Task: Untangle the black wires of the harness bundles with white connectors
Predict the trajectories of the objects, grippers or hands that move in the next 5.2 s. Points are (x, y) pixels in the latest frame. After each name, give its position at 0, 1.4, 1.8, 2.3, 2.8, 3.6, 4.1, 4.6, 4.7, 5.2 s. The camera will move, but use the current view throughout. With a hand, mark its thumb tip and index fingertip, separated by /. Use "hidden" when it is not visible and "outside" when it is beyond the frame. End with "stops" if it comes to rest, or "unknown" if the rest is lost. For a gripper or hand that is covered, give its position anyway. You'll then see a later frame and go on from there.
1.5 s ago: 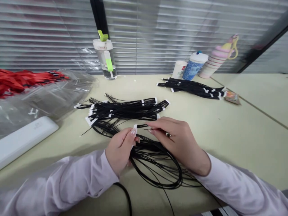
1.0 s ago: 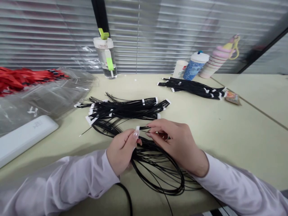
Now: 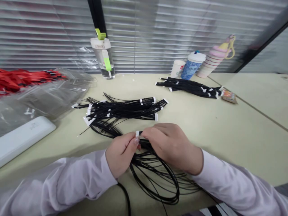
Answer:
black wire harness with white connectors: (145, 149) (137, 146) (140, 146) (144, 149) (146, 148) (145, 149) (145, 148) (142, 147) (141, 147) (136, 146)
left hand: (139, 137)/(139, 149) (132, 127)/(134, 137) (132, 125)/(134, 136) (134, 129)/(136, 140) (136, 133)/(137, 145) (138, 137)/(140, 145) (135, 130)/(137, 141) (127, 123)/(131, 133) (129, 124)/(132, 134) (129, 127)/(132, 135)
right hand: (146, 138)/(145, 141) (142, 142)/(149, 150) (149, 144)/(152, 146) (233, 86)/(243, 50) (151, 130)/(147, 123) (148, 131)/(149, 128) (159, 118)/(158, 101) (166, 137)/(175, 147) (155, 142)/(161, 152) (143, 142)/(145, 151)

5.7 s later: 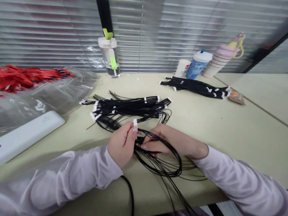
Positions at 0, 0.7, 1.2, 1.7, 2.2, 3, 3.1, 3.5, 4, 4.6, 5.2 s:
black wire harness with white connectors: (140, 143) (139, 143) (141, 143) (146, 143) (147, 143) (147, 144) (147, 144) (147, 143) (144, 142) (139, 142) (145, 143)
left hand: (134, 127)/(138, 135) (136, 127)/(137, 136) (137, 127)/(138, 136) (134, 122)/(137, 131) (136, 124)/(138, 135) (138, 126)/(140, 138) (139, 126)/(140, 139) (138, 123)/(139, 135) (131, 118)/(134, 128) (135, 123)/(138, 133) (136, 124)/(139, 133)
right hand: (144, 147)/(154, 157) (144, 145)/(151, 153) (149, 144)/(152, 150) (212, 91)/(207, 83) (156, 125)/(150, 125) (154, 128)/(150, 129) (154, 128)/(150, 129) (155, 124)/(155, 123) (167, 143)/(180, 153) (145, 143)/(147, 150) (211, 86)/(204, 75)

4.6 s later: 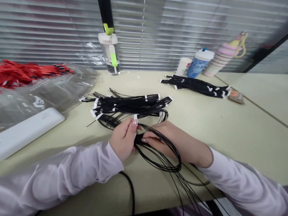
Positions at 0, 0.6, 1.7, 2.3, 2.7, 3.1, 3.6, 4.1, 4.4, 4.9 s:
black wire harness with white connectors: (140, 139) (147, 141) (150, 140) (151, 140) (150, 140) (150, 140) (148, 139) (145, 138) (144, 139) (140, 139)
left hand: (136, 120)/(139, 130) (137, 121)/(140, 131) (140, 126)/(141, 136) (141, 126)/(141, 137) (140, 126)/(142, 136) (141, 127)/(141, 137) (137, 120)/(139, 130) (132, 115)/(135, 126) (132, 116)/(135, 125) (134, 123)/(137, 129)
right hand: (146, 141)/(148, 147) (215, 83)/(208, 72) (158, 125)/(161, 133) (158, 125)/(162, 133) (158, 124)/(161, 132) (156, 126)/(159, 133) (155, 126)/(155, 116) (168, 123)/(172, 123) (154, 136)/(153, 143) (145, 140)/(149, 150)

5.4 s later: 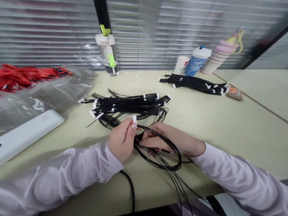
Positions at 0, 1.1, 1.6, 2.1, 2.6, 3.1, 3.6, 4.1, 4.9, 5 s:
black wire harness with white connectors: (139, 139) (139, 140) (146, 141) (147, 140) (147, 141) (147, 144) (146, 140) (140, 138) (149, 140) (149, 140)
left hand: (135, 124)/(137, 130) (135, 124)/(138, 131) (132, 118)/(137, 126) (134, 118)/(137, 129) (137, 123)/(139, 134) (142, 125)/(141, 139) (131, 115)/(135, 125) (134, 118)/(138, 128) (139, 124)/(140, 135) (138, 124)/(140, 135)
right hand: (144, 144)/(150, 155) (145, 143)/(152, 151) (191, 101)/(187, 101) (158, 119)/(152, 122) (151, 123)/(150, 123) (152, 136)/(153, 140) (170, 123)/(180, 131) (147, 137)/(147, 143) (158, 123)/(159, 127) (157, 123)/(160, 129)

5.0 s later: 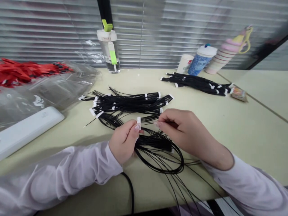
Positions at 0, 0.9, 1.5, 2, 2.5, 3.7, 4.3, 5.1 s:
black wire harness with white connectors: (150, 141) (150, 141) (144, 138) (139, 138) (141, 138) (143, 137) (139, 139) (148, 140)
left hand: (139, 124)/(140, 135) (140, 127)/(142, 136) (128, 112)/(133, 122) (133, 120)/(136, 128) (135, 120)/(138, 129) stops
right hand: (158, 124)/(161, 130) (153, 125)/(154, 132) (174, 128)/(183, 135) (147, 140)/(154, 153) (151, 141)/(155, 148) (155, 139)/(169, 147) (145, 143)/(151, 155) (177, 108)/(170, 95)

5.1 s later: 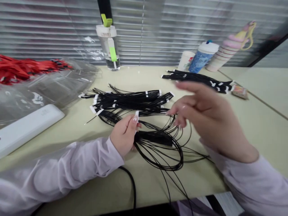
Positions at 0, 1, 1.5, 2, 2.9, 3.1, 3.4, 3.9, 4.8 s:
left hand: (137, 116)/(139, 126) (138, 117)/(139, 130) (138, 117)/(139, 130) (136, 114)/(138, 126) (134, 112)/(137, 122) (135, 113)/(138, 123) (138, 118)/(141, 127) (141, 120)/(142, 131) (142, 123)/(141, 134)
right hand: (179, 105)/(172, 91) (155, 125)/(152, 124) (156, 126)/(152, 126) (163, 115)/(165, 113) (163, 124)/(166, 131) (198, 92)/(192, 85) (172, 108)/(168, 103) (157, 119)/(157, 124) (151, 121)/(152, 127)

